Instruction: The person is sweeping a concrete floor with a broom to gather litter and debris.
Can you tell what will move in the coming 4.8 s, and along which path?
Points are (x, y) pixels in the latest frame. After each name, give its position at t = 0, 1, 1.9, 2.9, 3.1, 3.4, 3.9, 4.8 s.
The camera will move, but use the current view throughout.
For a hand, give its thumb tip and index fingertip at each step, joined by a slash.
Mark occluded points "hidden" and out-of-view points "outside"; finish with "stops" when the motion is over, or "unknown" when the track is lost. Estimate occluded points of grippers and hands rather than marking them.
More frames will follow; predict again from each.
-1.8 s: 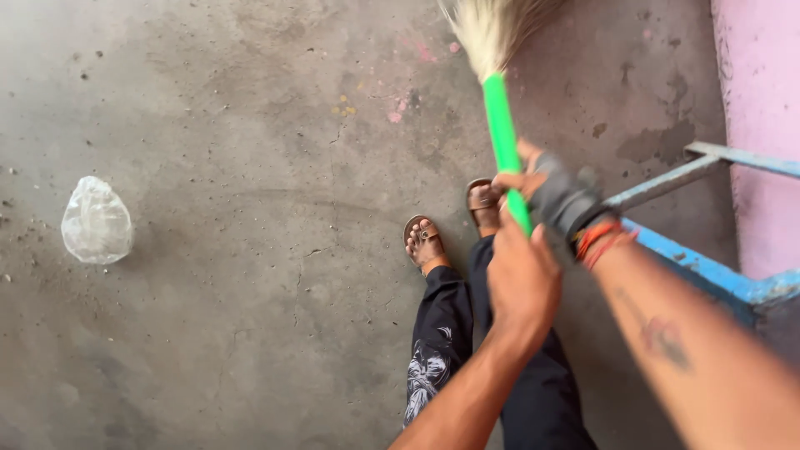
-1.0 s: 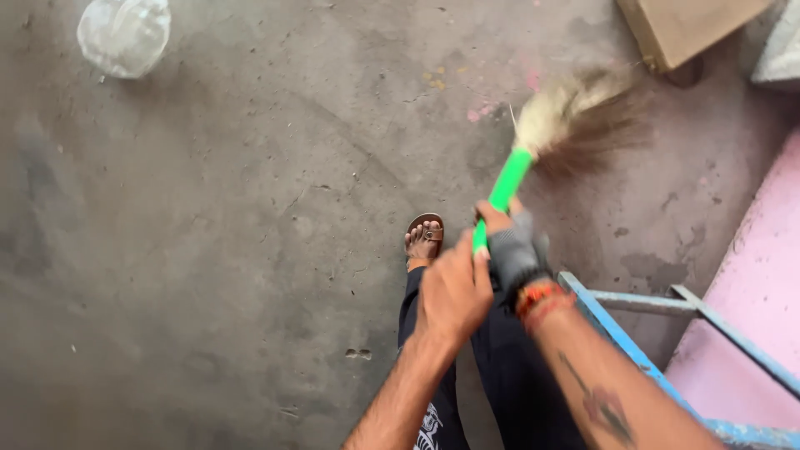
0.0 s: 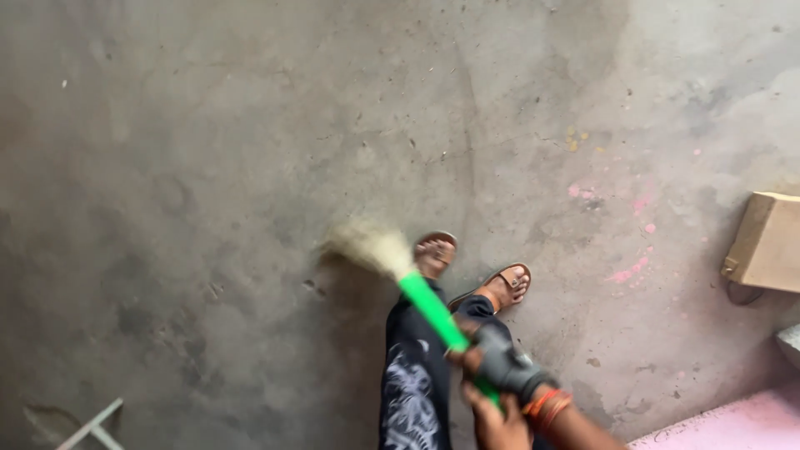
grass broom with green handle: (416, 288) (468, 342) (626, 417) (783, 226) (738, 113) outside outside outside
left hand: (507, 395)/(462, 379) outside/(540, 402) outside (684, 327)/(657, 299) (702, 235)/(662, 226) (692, 159)/(648, 122) (793, 145)/(767, 135) outside
right hand: (446, 365)/(446, 325) (498, 442)/(508, 411) (575, 412)/(575, 414) (684, 262)/(698, 254) (679, 165)/(679, 157) (670, 74)/(702, 36) (780, 122)/(780, 126) outside

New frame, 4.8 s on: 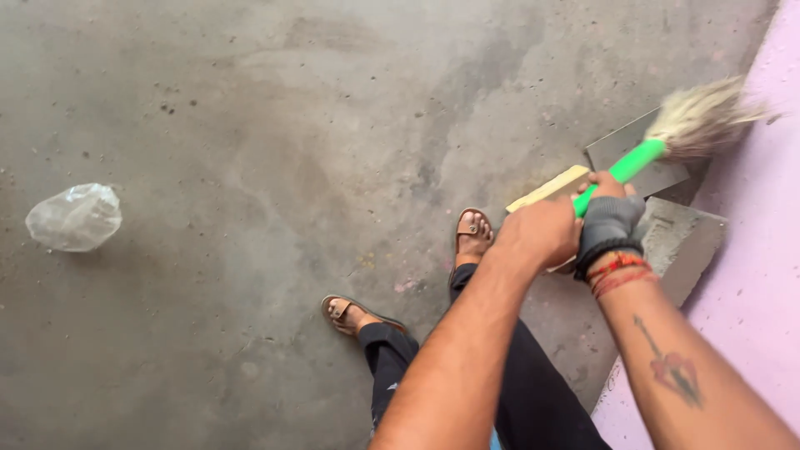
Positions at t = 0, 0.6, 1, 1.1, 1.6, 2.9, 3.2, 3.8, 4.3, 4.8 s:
grass broom with green handle: (650, 150) outside (783, 26) (709, 22) outside outside outside outside outside outside
left hand: (573, 223)/(558, 210) (525, 137)/(477, 129) (711, 146)/(675, 141) (702, 121)/(663, 119) (474, 16)/(429, 21) outside outside outside outside/(545, 18) outside
right hand: (588, 171)/(592, 174) (446, 83)/(441, 39) (685, 99)/(697, 92) (668, 87)/(674, 84) (383, 1)/outside outside outside outside (545, 43)/(538, 53) outside

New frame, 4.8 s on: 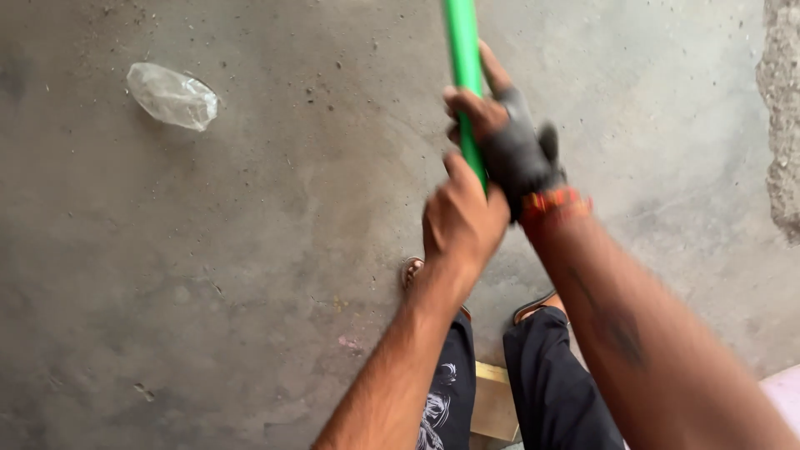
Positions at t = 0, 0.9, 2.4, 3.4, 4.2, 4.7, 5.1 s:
grass broom with green handle: (462, 37) (315, 37) outside outside outside (354, 185) outside
left hand: (491, 196)/(458, 167) (384, 158)/(363, 156) (603, 49)/(578, 32) (697, 17)/(671, 9) outside (555, 101)/(532, 103) outside
right hand: (449, 103)/(479, 52) (333, 98)/(350, 45) (607, 6)/outside outside outside (466, 180)/(432, 158) outside

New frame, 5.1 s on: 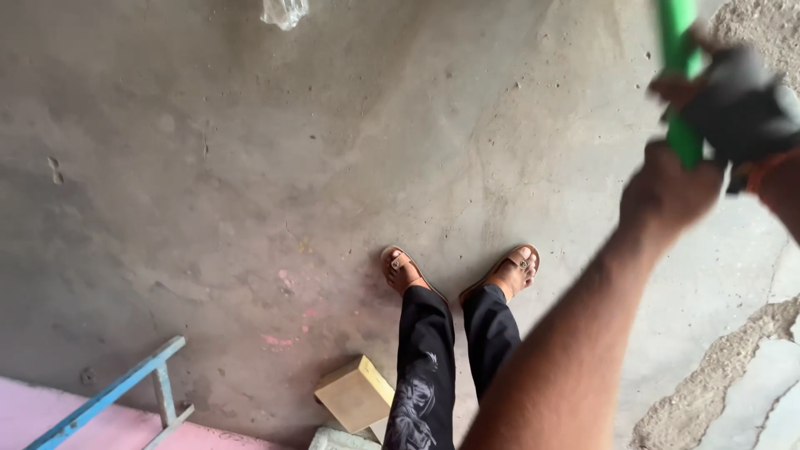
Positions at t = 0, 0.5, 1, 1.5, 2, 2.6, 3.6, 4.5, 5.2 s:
grass broom with green handle: (678, 31) (503, 294) (569, 105) (362, 172) (473, 51) outside outside outside outside
left hand: (717, 164)/(706, 175) (679, 420)/(649, 369) (590, 253)/(593, 258) (470, 342)/(456, 305) (570, 178)/(576, 163) (609, 159)/(562, 117) (498, 34)/(485, 24) outside (405, 3)/(374, 32)
right hand: (651, 107)/(670, 61) (571, 399)/(577, 349) (577, 179)/(607, 153) (388, 303)/(405, 240) (512, 141)/(511, 135) (526, 110)/(533, 52) outside outside outside

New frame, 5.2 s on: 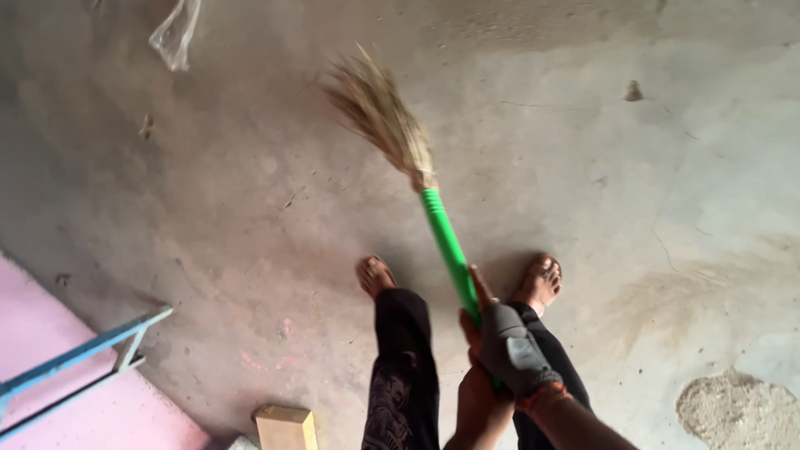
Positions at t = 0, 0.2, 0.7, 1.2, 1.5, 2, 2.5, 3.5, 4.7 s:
grass broom with green handle: (431, 202) (555, 203) (310, 133) (137, 87) (302, 5) outside (351, 123) (359, 77) (591, 328)
left hand: (518, 377)/(485, 349) (507, 359)/(491, 325) (262, 301)/(264, 278) (205, 149)/(196, 157) (311, 131)/(304, 119) (426, 151)/(424, 135) (360, 309)/(366, 291) (316, 270)/(325, 251) (556, 309)/(552, 302)
right hand: (473, 322)/(486, 279) (510, 289)/(533, 265) (285, 238)/(328, 207) (182, 130)/(189, 107) (297, 78)/(318, 60) (452, 78)/(504, 67) (338, 203)/(357, 207) (320, 154)/(351, 130) (551, 306)/(532, 304)

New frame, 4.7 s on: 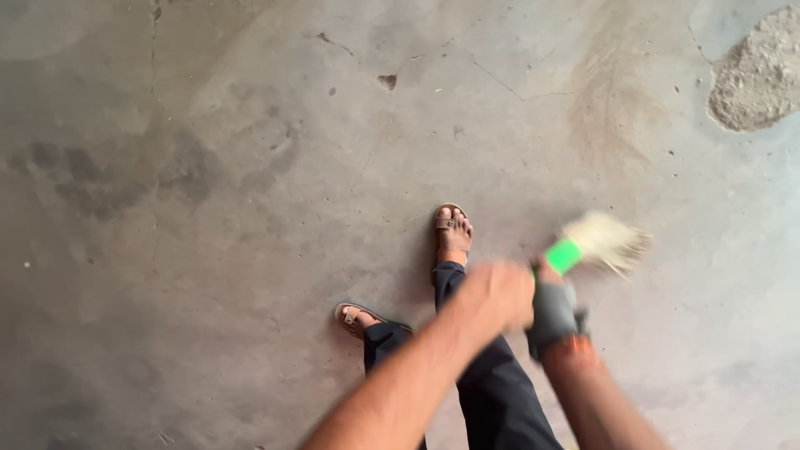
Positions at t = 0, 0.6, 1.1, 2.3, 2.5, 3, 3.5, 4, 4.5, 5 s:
grass broom with green handle: (565, 254) (722, 2) (603, 170) outside outside outside outside outside outside outside
left hand: (516, 311)/(511, 302) (573, 202)/(557, 166) (574, 199)/(564, 192) (627, 4)/(610, 2) outside outside outside outside outside outside
right hand: (537, 256)/(527, 271) (612, 107)/(616, 106) (566, 180)/(551, 195) (594, 54)/(590, 60) outside (789, 6)/(799, 13) outside outside outside outside

